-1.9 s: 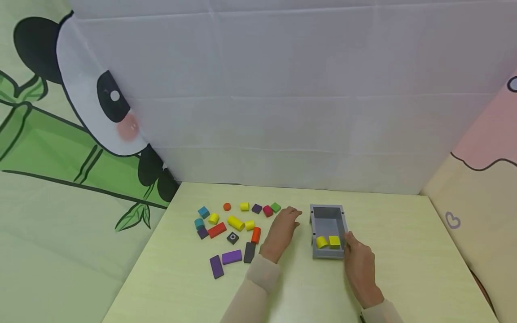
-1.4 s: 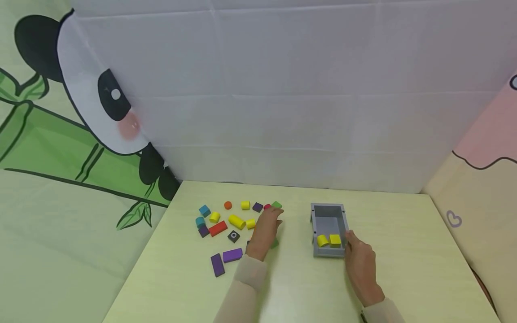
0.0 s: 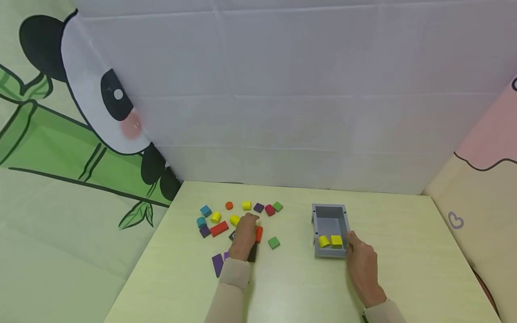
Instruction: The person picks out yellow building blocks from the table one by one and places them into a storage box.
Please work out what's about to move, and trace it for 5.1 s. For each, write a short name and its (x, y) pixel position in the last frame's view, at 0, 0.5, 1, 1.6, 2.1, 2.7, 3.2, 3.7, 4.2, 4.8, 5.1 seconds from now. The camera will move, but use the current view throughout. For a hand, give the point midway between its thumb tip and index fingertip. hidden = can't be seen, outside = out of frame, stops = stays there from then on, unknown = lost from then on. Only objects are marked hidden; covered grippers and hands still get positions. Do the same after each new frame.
short yellow cylinder block: hidden (258, 222) (259, 223) (257, 226) (258, 222) (261, 219) (269, 215) (270, 214) (277, 213) (291, 214) (297, 214)
long yellow cylinder block: (236, 220) (236, 220) (239, 218) (241, 217) (242, 215) hidden hidden hidden (262, 217) stops
left hand: (250, 221) (249, 222) (250, 222) (249, 222) (250, 218) (253, 215) (262, 213) (263, 212) (271, 212) (284, 212) (290, 212)

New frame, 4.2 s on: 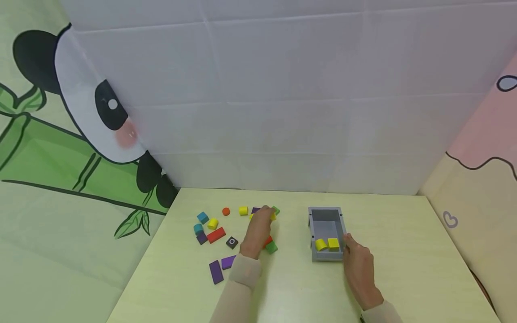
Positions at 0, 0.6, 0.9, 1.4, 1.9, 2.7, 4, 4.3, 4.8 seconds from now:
short yellow cylinder block: (273, 217) (287, 218) (292, 217) (299, 218) (307, 219) (318, 221) (333, 229) stops
left hand: (267, 216) (280, 216) (286, 215) (291, 217) (299, 218) (309, 222) (323, 229) stops

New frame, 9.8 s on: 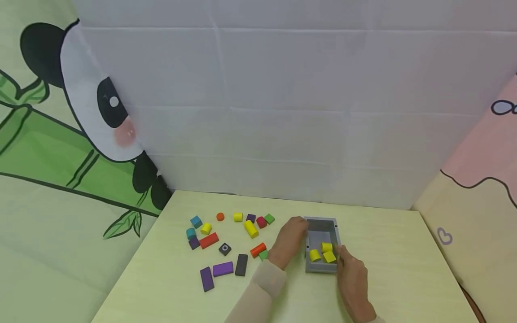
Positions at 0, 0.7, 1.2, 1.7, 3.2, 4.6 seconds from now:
long yellow cylinder block: (251, 229) (251, 229) (251, 229) (255, 229) (251, 231) (269, 227)
left hand: (299, 228) (272, 231) (257, 232) (251, 229) (245, 234) (265, 231)

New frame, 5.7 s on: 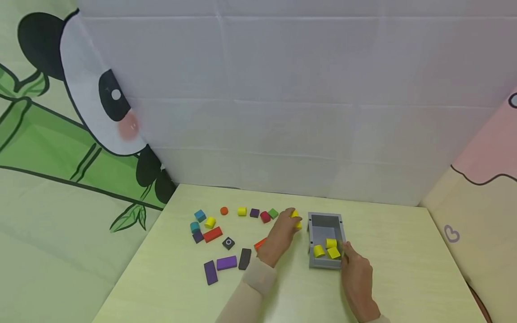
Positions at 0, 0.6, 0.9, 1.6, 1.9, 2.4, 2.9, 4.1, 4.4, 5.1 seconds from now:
long yellow cylinder block: (296, 219) (305, 219) (310, 219) (319, 224) (322, 225) (323, 229) (325, 230) (327, 230) hidden hidden
left hand: (293, 224) (301, 224) (305, 225) (313, 229) (316, 231) (318, 234) (318, 236) (316, 238) stops

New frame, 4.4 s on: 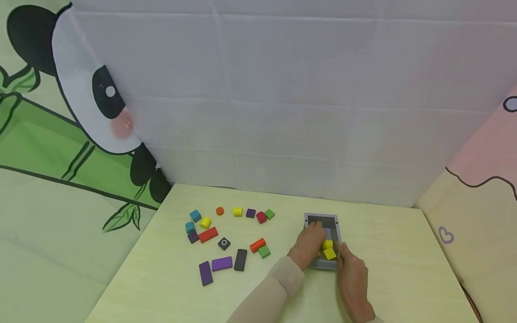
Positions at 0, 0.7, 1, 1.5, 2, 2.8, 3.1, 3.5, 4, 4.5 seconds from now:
left hand: (312, 240) (313, 240) (313, 240) (313, 240) (314, 242) (315, 242) (315, 240) (313, 230) (300, 220) (282, 215)

